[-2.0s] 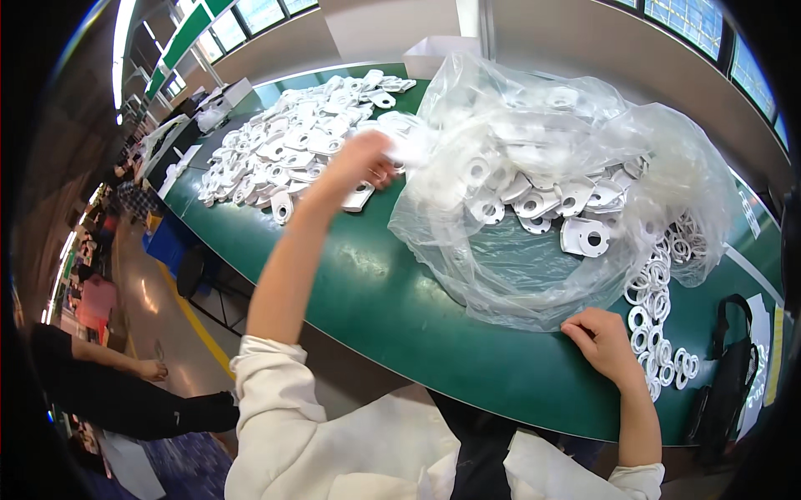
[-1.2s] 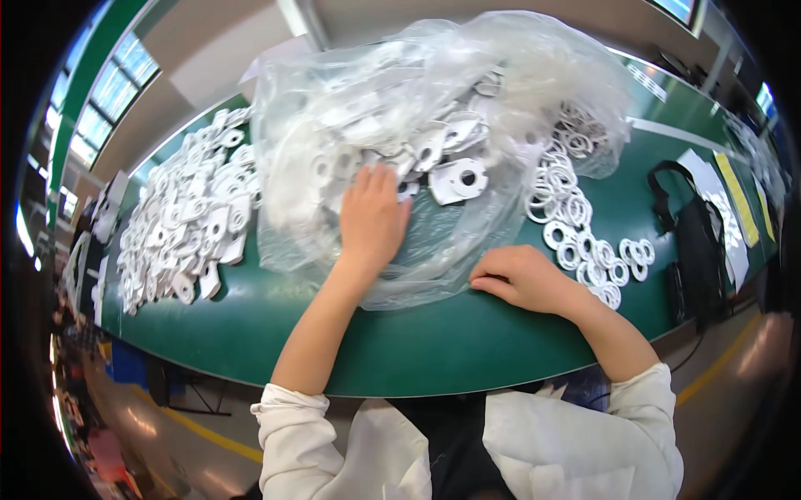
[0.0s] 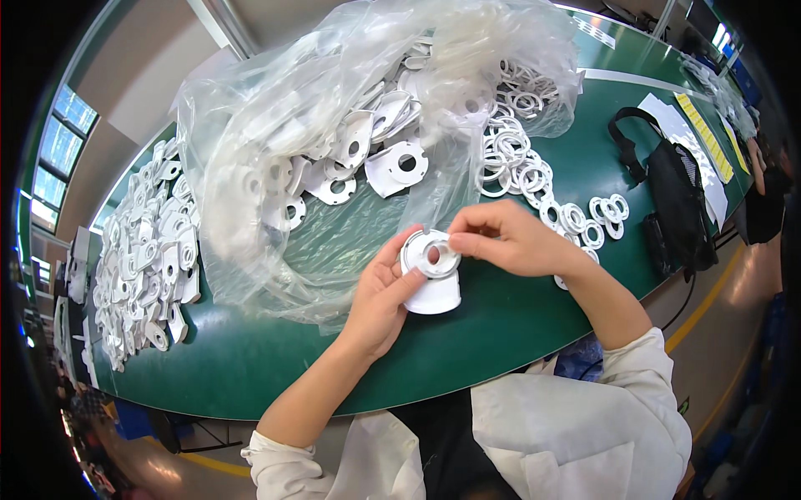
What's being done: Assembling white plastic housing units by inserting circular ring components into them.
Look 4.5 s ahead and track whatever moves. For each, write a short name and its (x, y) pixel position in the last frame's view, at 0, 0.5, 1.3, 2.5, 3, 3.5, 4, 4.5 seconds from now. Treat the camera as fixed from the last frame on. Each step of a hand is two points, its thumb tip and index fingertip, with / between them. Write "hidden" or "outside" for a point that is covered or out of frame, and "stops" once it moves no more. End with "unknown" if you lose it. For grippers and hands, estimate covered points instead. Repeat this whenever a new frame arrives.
white plastic housing: (431, 272) (412, 262) (418, 260) (441, 283) (432, 275) (431, 286) (425, 248) (439, 267)
white plastic ring: (436, 255) (409, 245) (416, 242) (446, 263) (438, 261) (437, 272) (415, 232) (428, 266)
white C-shaped plastic ring: hidden (499, 157) (549, 99) (445, 259) (438, 256) (436, 269) (414, 230) (427, 263)
left hand: (424, 266)/(424, 231) (401, 250)/(414, 235) (410, 251)/(422, 235) (443, 292)/(450, 250) (437, 280)/(439, 249) (421, 264)/(422, 269) (402, 252)/(412, 245) (409, 254)/(423, 267)
right hand: (455, 245)/(454, 249) (494, 160)/(500, 152) (562, 108)/(550, 103) (452, 256)/(428, 251) (445, 230)/(435, 219) (439, 254)/(438, 250) (443, 218)/(430, 221) (438, 244)/(430, 240)

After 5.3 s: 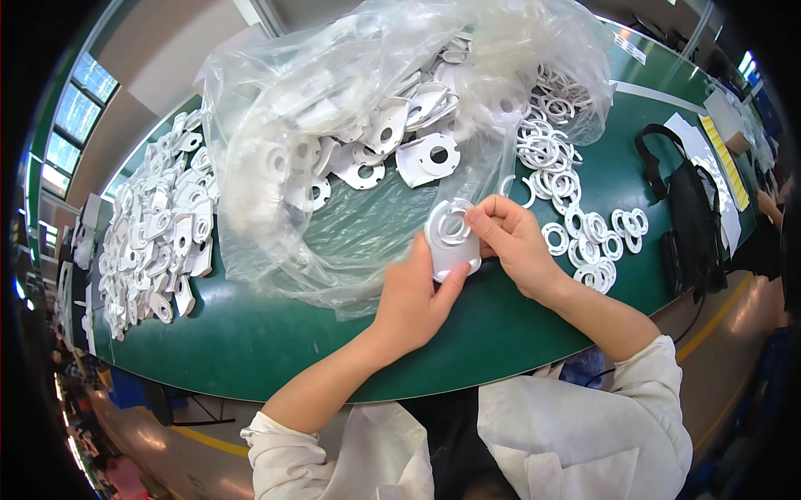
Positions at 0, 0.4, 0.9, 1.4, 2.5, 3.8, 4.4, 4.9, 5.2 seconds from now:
white plastic housing: (452, 239) (454, 235) (188, 185) (190, 177) hidden hidden hidden hidden hidden
white plastic housing: (359, 167) (359, 167) (359, 167) (359, 167) (361, 218) (412, 249) (431, 249) (451, 267) (452, 267)
white plastic ring: hidden hidden hidden hidden hidden (407, 230) (431, 232) (456, 248) (456, 249)
white C-shaped plastic ring: (518, 191) (518, 191) (518, 191) (518, 191) (518, 191) (518, 191) (542, 144) (456, 243) (455, 244)
left hand: (464, 265)/(441, 235) (453, 260)/(425, 234) (194, 170)/(207, 197) (205, 183)/(178, 165) (314, 203)/(358, 191) (404, 231)/(421, 218) (440, 264)/(440, 225) (453, 282)/(456, 235) (453, 276)/(462, 240)
right hand: (471, 214)/(469, 223) (464, 235)/(464, 226) (464, 240)/(461, 237) (462, 248)/(461, 242) (627, 208)/(639, 177) (500, 183)/(497, 170) (537, 151)/(534, 142) (459, 232)/(455, 223) (457, 229)/(456, 223)

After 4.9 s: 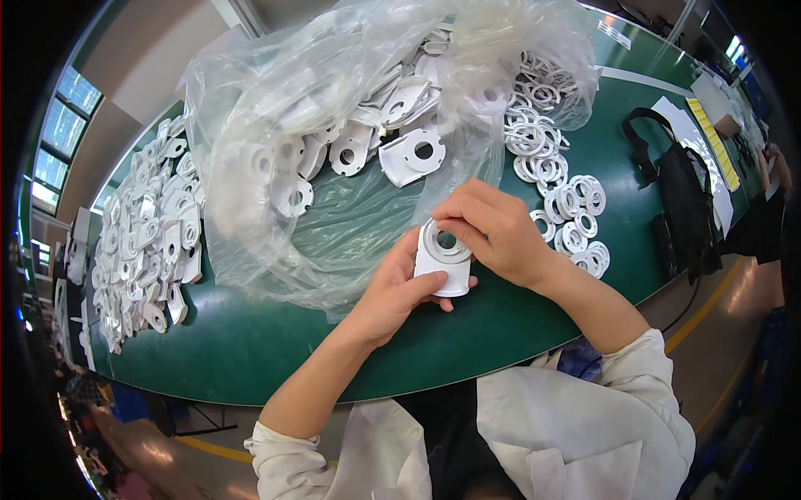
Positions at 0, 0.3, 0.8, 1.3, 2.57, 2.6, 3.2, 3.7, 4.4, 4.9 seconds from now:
white plastic housing: (443, 259) (443, 259) (441, 262) (442, 285) (431, 258) (430, 255) (426, 243) (203, 174) hidden hidden
white plastic ring: (447, 240) (447, 240) (450, 247) (452, 272) (417, 250) (416, 245) (422, 227) hidden hidden hidden
white C-shaped plastic ring: (447, 235) (446, 235) (448, 244) (449, 270) (417, 247) (416, 241) (422, 225) hidden hidden hidden
left hand: (445, 275)/(446, 226) (446, 268)/(452, 231) (444, 266)/(443, 226) (437, 252)/(434, 258) (412, 234)/(410, 239) (412, 233)/(409, 233) (437, 257)/(421, 217) (192, 168)/(193, 173) (378, 190)/(354, 145) (421, 199)/(416, 149)
right hand: (449, 223)/(444, 214) (447, 220)/(446, 214) (458, 220)/(451, 208) (451, 246)/(460, 243) (436, 238)/(427, 234) (435, 236)/(426, 232) (436, 243)/(430, 213) (452, 225)/(444, 218) (441, 252)/(433, 239) (438, 258)/(430, 244)

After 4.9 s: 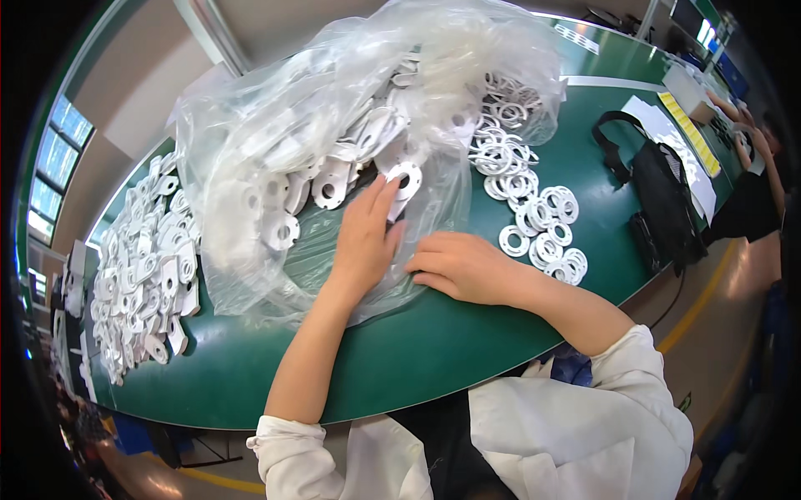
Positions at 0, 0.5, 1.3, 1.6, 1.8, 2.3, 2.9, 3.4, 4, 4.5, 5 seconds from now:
white plastic housing: (399, 187) (367, 232) (424, 276) (401, 273) (400, 268) (403, 263) (407, 264) (414, 264) (415, 268) (417, 273) (421, 291)
white plastic ring: hidden (543, 206) (420, 271) (398, 256) (395, 252) (400, 249) (404, 249) (415, 250) (416, 253) (429, 266) (430, 280)
white C-shaped plastic ring: hidden hidden hidden hidden (491, 181) (511, 187) (471, 174) (412, 247) (413, 250) (425, 264) (426, 276)
left hand: (402, 225)/(393, 178) (377, 249)/(369, 218) (398, 253)/(438, 251) (389, 250)/(410, 248) (382, 247)/(406, 246) (391, 252)/(408, 241) (411, 282)/(409, 241) (419, 284)/(417, 240) (414, 267)/(420, 244) (420, 277)/(421, 253) (413, 269)/(407, 279)
right hand: (420, 279)/(412, 266) (539, 210)/(538, 191) (437, 234)/(436, 214) (485, 182)/(480, 168) (491, 193)/(490, 180) (522, 156)/(523, 141) (487, 157)/(469, 150) (427, 233)/(425, 237) (425, 243)/(433, 244) (430, 250)/(421, 246) (429, 260)/(426, 257)

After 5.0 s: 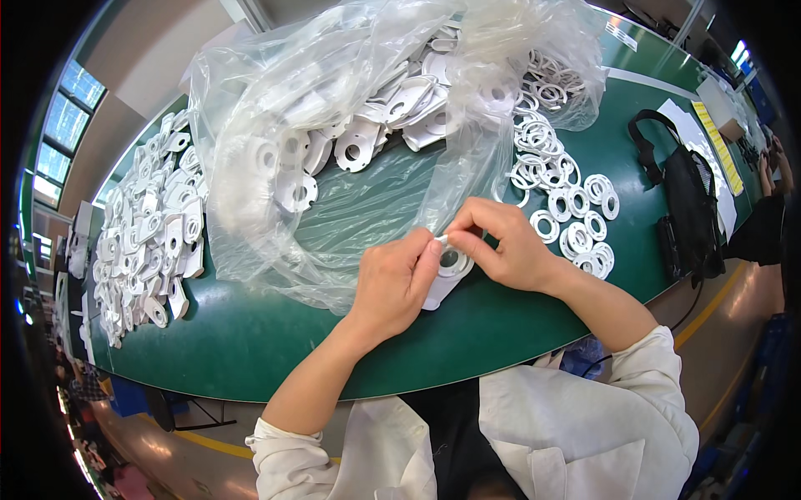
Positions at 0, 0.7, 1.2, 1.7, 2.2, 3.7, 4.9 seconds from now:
white plastic housing: (446, 270) (457, 248) (461, 256) (446, 227) (446, 236) hidden hidden
white plastic housing: hidden hidden hidden hidden hidden (302, 149) (423, 240)
white plastic ring: (451, 257) (446, 249) (447, 257) (437, 214) (443, 221) hidden hidden
white C-shaped plastic ring: (451, 254) (446, 245) (447, 253) (435, 210) (443, 218) hidden hidden
left hand: (438, 245)/(430, 256) (428, 237)/(436, 247) (428, 238)/(426, 252) (448, 248)/(426, 213) (445, 259)/(422, 201) (317, 163)/(308, 162) (422, 241)/(421, 219)
right hand: (456, 237)/(453, 233) (460, 225)/(446, 219) (457, 236)/(450, 229) (460, 205)/(453, 206) (447, 235)/(460, 227) (463, 207)/(472, 209) (471, 209)/(462, 196)

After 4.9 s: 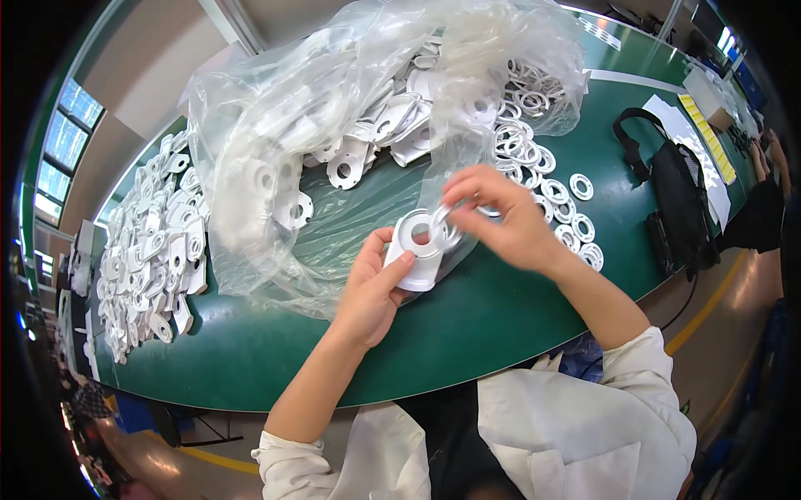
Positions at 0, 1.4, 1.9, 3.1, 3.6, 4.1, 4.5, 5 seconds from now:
white plastic housing: (414, 250) (412, 254) (413, 249) (427, 245) (425, 254) (435, 272) (432, 290) (440, 250)
white plastic ring: (444, 227) (413, 238) (412, 233) (425, 232) (423, 237) (441, 259) (437, 277) (427, 247)
white C-shaped plastic ring: hidden (528, 156) (532, 159) (427, 223) (423, 233) (440, 255) (437, 273) (426, 244)
left hand: (413, 251)/(413, 230) (420, 258)/(417, 232) (420, 263)/(415, 222) (436, 269)/(425, 219) (426, 260)/(427, 225) (432, 268)/(427, 245) (418, 264)/(414, 272) (424, 257)/(429, 250)
right hand: (458, 217)/(449, 206) (534, 147)/(539, 148) (545, 149)/(536, 137) (446, 214)/(439, 202) (440, 229)/(443, 222) (441, 235)/(438, 235) (437, 254)/(440, 252) (446, 223)/(434, 228)

